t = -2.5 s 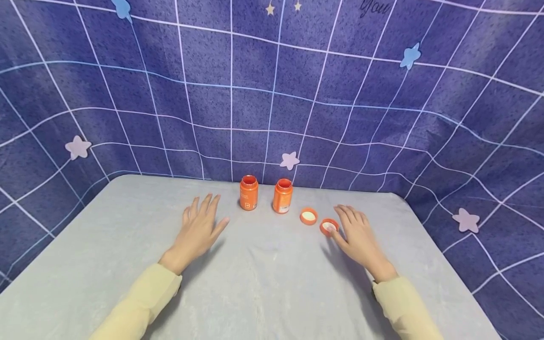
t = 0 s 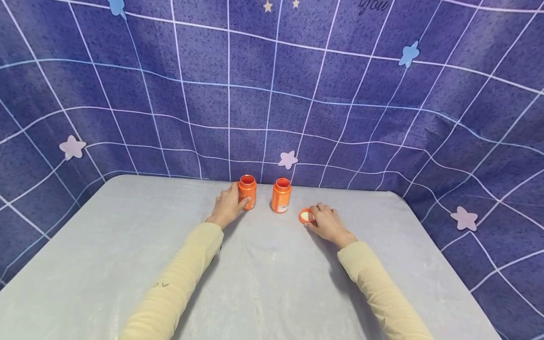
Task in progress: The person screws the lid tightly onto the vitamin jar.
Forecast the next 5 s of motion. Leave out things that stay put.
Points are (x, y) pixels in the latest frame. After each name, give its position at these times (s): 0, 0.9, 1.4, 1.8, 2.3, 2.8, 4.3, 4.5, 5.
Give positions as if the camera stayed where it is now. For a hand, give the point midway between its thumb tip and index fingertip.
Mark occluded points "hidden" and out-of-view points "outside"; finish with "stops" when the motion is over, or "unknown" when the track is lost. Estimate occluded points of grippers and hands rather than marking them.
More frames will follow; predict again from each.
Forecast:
orange vitamin jar: (247, 193) (247, 195) (248, 199) (251, 203) (254, 210) (258, 215) (271, 230) stops
orange jar lid: (307, 216) (308, 216) (312, 213) (310, 217) (306, 218) (299, 219) (292, 217) stops
left hand: (239, 192) (238, 194) (239, 200) (241, 205) (245, 210) (248, 216) (262, 229) stops
right hand: (302, 219) (304, 217) (307, 215) (305, 218) (301, 220) (294, 220) (287, 218) stops

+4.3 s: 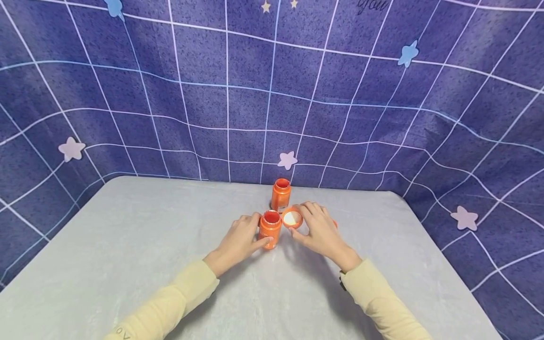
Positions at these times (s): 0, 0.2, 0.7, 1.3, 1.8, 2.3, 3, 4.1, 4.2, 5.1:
orange jar lid: (292, 218) (292, 218) (293, 219) (293, 219) (293, 216) (290, 215) (284, 212) (276, 216) stops
right hand: (286, 219) (287, 219) (288, 219) (288, 219) (286, 218) (285, 215) (281, 213) (270, 219) stops

